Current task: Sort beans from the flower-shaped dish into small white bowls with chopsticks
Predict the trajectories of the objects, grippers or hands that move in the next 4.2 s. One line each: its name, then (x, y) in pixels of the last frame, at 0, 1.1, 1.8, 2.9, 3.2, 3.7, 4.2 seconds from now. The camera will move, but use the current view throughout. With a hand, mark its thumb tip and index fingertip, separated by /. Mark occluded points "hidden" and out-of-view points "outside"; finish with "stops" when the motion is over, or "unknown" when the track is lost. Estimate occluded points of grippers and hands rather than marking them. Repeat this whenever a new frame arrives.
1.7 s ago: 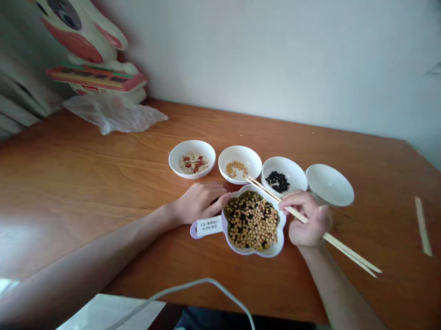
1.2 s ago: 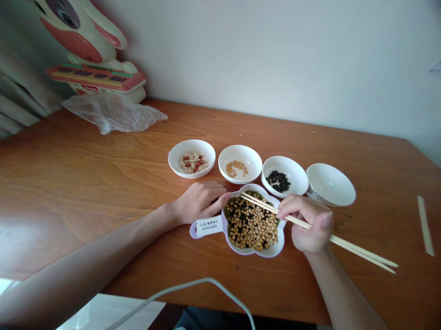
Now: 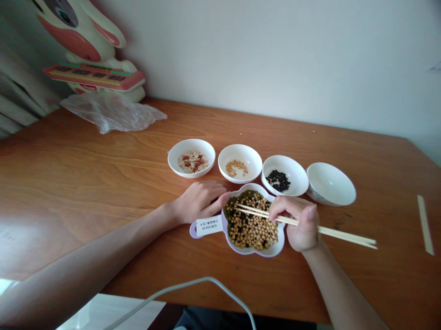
pair of wooden chopsticks: (305, 225) (307, 231) (307, 229) (306, 227) (306, 229) (314, 229) (326, 218)
right hand: (313, 209)/(272, 226) (309, 216)/(272, 229) (313, 213)/(273, 228) (310, 207)/(271, 226) (308, 209)/(271, 227) (321, 208)/(275, 224) (342, 193)/(292, 201)

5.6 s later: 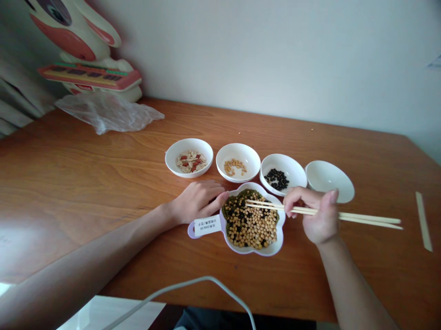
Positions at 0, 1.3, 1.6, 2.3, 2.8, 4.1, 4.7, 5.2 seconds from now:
right hand: (335, 192)/(288, 215) (330, 187)/(290, 214) (346, 187)/(293, 212) (327, 190)/(288, 215) (330, 191)/(286, 214) (322, 192)/(288, 216) (325, 194)/(289, 217) (326, 192)/(289, 216)

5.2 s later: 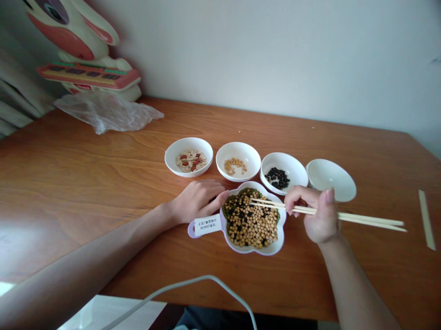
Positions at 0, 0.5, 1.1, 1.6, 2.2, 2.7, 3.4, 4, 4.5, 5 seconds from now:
right hand: (327, 191)/(289, 215) (324, 191)/(288, 216) (341, 193)/(292, 213) (322, 193)/(287, 215) (328, 193)/(287, 215) (320, 192)/(284, 215) (320, 192)/(284, 216) (320, 192)/(283, 216) (319, 193)/(283, 216) (328, 194)/(284, 214)

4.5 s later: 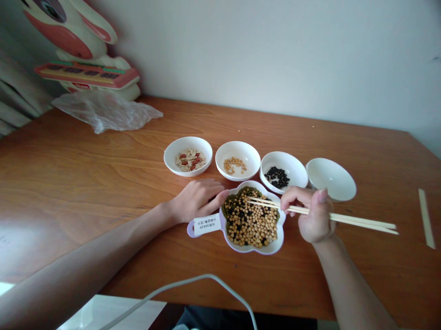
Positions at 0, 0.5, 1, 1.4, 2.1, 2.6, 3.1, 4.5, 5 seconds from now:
pair of wooden chopsticks: (322, 214) (323, 215) (323, 215) (331, 216) (324, 216) (326, 216) (347, 218) (325, 211) (321, 214)
right hand: (319, 192)/(283, 216) (327, 193)/(284, 213) (322, 192)/(283, 215) (341, 191)/(289, 212) (327, 194)/(284, 214) (329, 193)/(285, 215) (399, 200)/(312, 210) (329, 186)/(287, 212) (314, 190)/(283, 214)

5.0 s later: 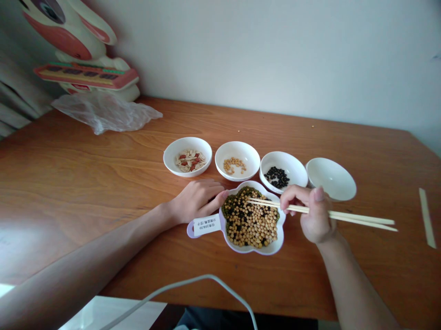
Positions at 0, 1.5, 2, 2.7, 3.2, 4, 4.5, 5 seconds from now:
pair of wooden chopsticks: (321, 214) (314, 206) (309, 208) (306, 207) (302, 212) (288, 214) (292, 215) (331, 213)
right hand: (314, 189)/(283, 214) (306, 182)/(278, 192) (289, 184)/(277, 195) (279, 185)/(277, 197) (277, 190)/(278, 203) (268, 197)/(273, 206) (273, 196)/(274, 209) (329, 182)/(289, 196)

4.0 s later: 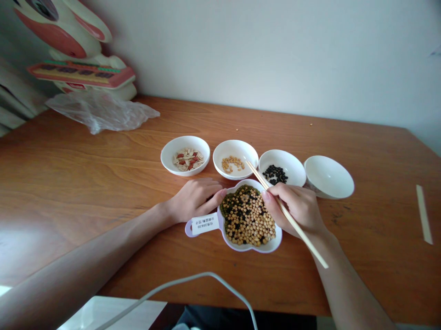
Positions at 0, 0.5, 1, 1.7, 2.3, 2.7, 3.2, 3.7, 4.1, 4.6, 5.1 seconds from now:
pair of wooden chopsticks: (285, 212) (289, 213) (328, 211) (329, 199) (317, 199) (321, 199) (337, 197) (315, 200) (310, 200) (314, 201) (315, 200)
right hand: (265, 195)/(271, 204) (271, 195)/(272, 207) (326, 180)/(287, 194) (344, 167)/(306, 212) (323, 168)/(296, 211) (319, 167)/(298, 210) (350, 162)/(312, 204) (325, 166)/(295, 212) (306, 170)/(292, 211) (326, 166)/(293, 212) (327, 167)/(294, 213)

